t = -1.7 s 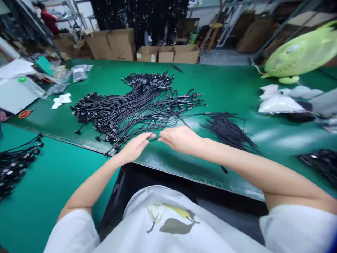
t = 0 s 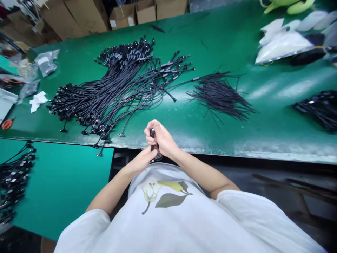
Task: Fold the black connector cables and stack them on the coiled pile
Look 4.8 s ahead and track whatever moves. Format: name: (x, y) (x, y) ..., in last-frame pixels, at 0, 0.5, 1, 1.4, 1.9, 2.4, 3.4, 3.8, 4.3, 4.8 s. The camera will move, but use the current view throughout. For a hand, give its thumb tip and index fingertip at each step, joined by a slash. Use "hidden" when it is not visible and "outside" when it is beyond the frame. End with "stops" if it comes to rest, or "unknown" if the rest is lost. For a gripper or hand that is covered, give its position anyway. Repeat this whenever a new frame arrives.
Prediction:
black connector cable: (155, 145) (160, 146) (167, 147) (172, 148) (178, 149) (173, 124) (157, 153) (158, 154) (155, 129) (150, 143)
black twist tie: hidden hidden hidden hidden hidden hidden hidden hidden (156, 130) (151, 139)
left hand: (158, 150)/(162, 149) (157, 141)/(164, 154) (164, 150)/(162, 157) (170, 157)/(164, 163) (173, 149)/(168, 155) (173, 128)/(174, 131) (168, 143)/(162, 148) (171, 148)/(165, 150) (154, 123)/(161, 128) (149, 130)/(159, 136)
right hand: (156, 121)/(149, 129) (169, 108)/(153, 129) (167, 154)/(161, 149) (174, 154)/(175, 156) (210, 110)/(206, 112) (217, 101)/(213, 102) (168, 147)/(170, 146) (170, 148)/(174, 150) (158, 131)/(160, 133) (156, 142)/(158, 145)

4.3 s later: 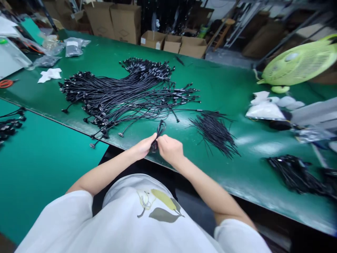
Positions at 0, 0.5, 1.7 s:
black connector cable: (157, 138) (149, 149) (171, 150)
black twist tie: (157, 139) (151, 146) (171, 151)
left hand: (159, 132)/(163, 139) (153, 137)/(159, 145) (175, 146)/(174, 151)
right hand: (159, 140)/(160, 143) (155, 149)/(155, 153) (181, 147)/(176, 137)

